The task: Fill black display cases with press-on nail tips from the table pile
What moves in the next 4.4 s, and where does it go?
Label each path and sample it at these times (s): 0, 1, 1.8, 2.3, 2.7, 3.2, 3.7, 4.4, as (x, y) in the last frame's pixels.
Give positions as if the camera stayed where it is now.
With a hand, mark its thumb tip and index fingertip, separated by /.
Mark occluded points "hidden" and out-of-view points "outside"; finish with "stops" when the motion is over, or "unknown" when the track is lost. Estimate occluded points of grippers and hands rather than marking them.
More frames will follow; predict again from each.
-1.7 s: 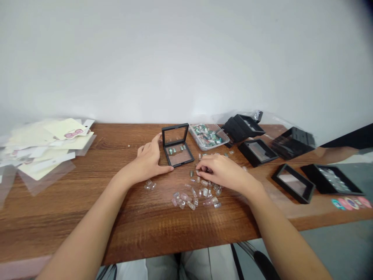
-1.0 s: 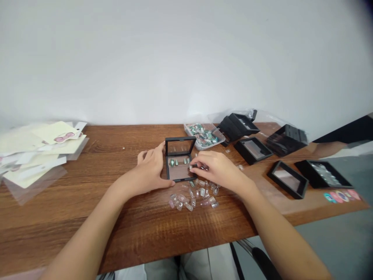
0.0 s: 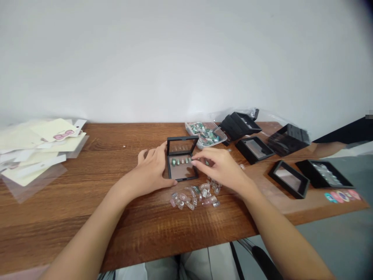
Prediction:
open black hinged display case: (181, 159) (173, 145) (174, 146) (175, 146) (176, 148) (178, 150) (185, 155) (185, 155)
small glittery nail tip: (190, 160) (182, 149) stops
pink glittery nail tip: hidden hidden hidden (188, 177) (187, 177) (187, 174) (183, 172) (183, 169)
left hand: (176, 181)/(171, 141) (171, 165)/(159, 132) (171, 165)/(160, 131) (171, 166)/(160, 132) (173, 169)/(162, 133) (174, 172)/(164, 135) (178, 178)/(174, 141) (179, 179)/(174, 141)
right hand: (194, 162)/(192, 162) (209, 205)/(204, 204) (196, 165)/(189, 162) (193, 180)/(188, 172) (190, 180)/(188, 175) (191, 176)/(188, 174) (186, 174)/(184, 170) (186, 172)/(183, 167)

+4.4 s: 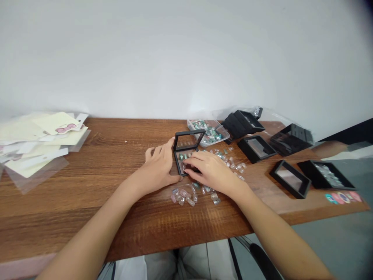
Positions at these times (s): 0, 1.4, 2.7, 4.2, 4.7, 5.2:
open black hinged display case: (187, 152) (184, 150) (181, 147) (178, 146) stops
pink glittery nail tip: (185, 166) (178, 160) stops
left hand: (180, 175)/(176, 138) (178, 173)/(172, 136) (174, 170)/(167, 135) (173, 167)/(164, 132) stops
right hand: (187, 169)/(184, 164) (188, 164)/(188, 166) (189, 189)/(181, 188) (218, 173)/(216, 170) (235, 156)/(231, 158) (215, 158)/(208, 154)

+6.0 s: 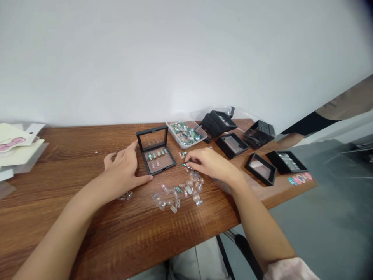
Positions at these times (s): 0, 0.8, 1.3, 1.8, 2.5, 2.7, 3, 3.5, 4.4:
open black hinged display case: (156, 150) (156, 150) (156, 150) (156, 150) (156, 150) (157, 151) (160, 155) (163, 159) (163, 159)
small pink nail tip: hidden hidden hidden (183, 188) (180, 181) (179, 179) (177, 172) (175, 170) (174, 169)
left hand: (152, 173)/(140, 141) (152, 173)/(141, 141) (152, 173)/(140, 141) (152, 173)/(140, 139) (152, 173)/(140, 139) (152, 173)/(140, 140) (154, 179)/(145, 144) (155, 182)/(149, 146) (155, 182)/(148, 147)
right hand: (188, 164)/(187, 165) (189, 194)/(185, 191) (187, 185)/(182, 192) (186, 189)/(185, 185) (183, 182)/(180, 181) (182, 182)/(181, 180) (179, 174)/(178, 173) (177, 171)/(175, 169) (177, 168)/(177, 165)

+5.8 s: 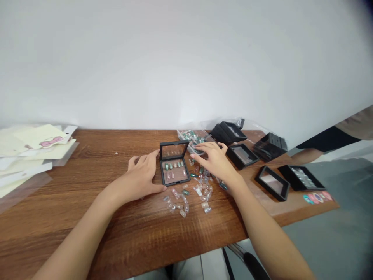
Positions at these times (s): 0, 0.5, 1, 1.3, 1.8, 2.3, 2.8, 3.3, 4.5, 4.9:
open black hinged display case: (174, 163) (174, 163) (174, 163) (174, 162) (166, 155) (159, 149) (159, 149) (160, 151) (165, 160) (165, 159)
left hand: (166, 184)/(161, 151) (166, 184)/(161, 151) (166, 184)/(162, 151) (166, 183)/(160, 150) (161, 174)/(152, 145) (156, 169)/(146, 144) (156, 169)/(145, 143) (156, 171)/(145, 143) (156, 181)/(150, 150) (156, 180)/(152, 151)
right hand: (192, 155)/(194, 151) (192, 156)/(194, 154) (193, 156)/(194, 153) (193, 157)/(195, 151) (191, 168)/(188, 153) (180, 184)/(182, 177) (184, 175)/(180, 169) (187, 171)/(188, 172) (190, 169)/(185, 169) (193, 171)/(187, 173)

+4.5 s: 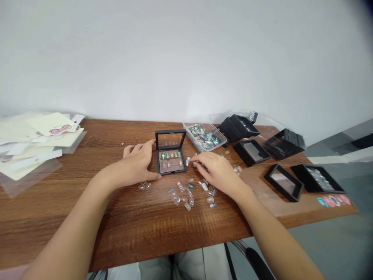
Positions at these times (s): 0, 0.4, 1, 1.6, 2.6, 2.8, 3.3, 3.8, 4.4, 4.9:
right hand: (196, 163)/(191, 163) (200, 165)/(194, 167) (198, 170)/(192, 172) (192, 169)/(188, 162) (193, 169)/(191, 166) (197, 171)/(195, 170) (198, 174)/(196, 176) (204, 163)/(197, 164) (196, 173)/(195, 175) (199, 178)/(197, 178)

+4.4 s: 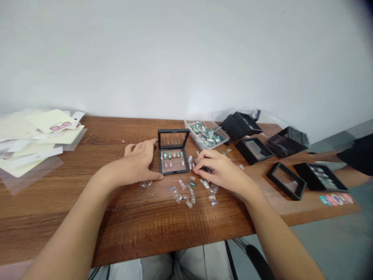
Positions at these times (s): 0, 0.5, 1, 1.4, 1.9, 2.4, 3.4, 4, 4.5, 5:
right hand: (198, 170)/(196, 173) (201, 176)/(199, 176) (204, 166)/(201, 167) (215, 167)/(214, 163) (213, 166)/(210, 165) (221, 165)/(217, 166) (218, 165)/(212, 166) (229, 157)/(228, 159) (231, 179)/(233, 176) (233, 177)/(235, 174)

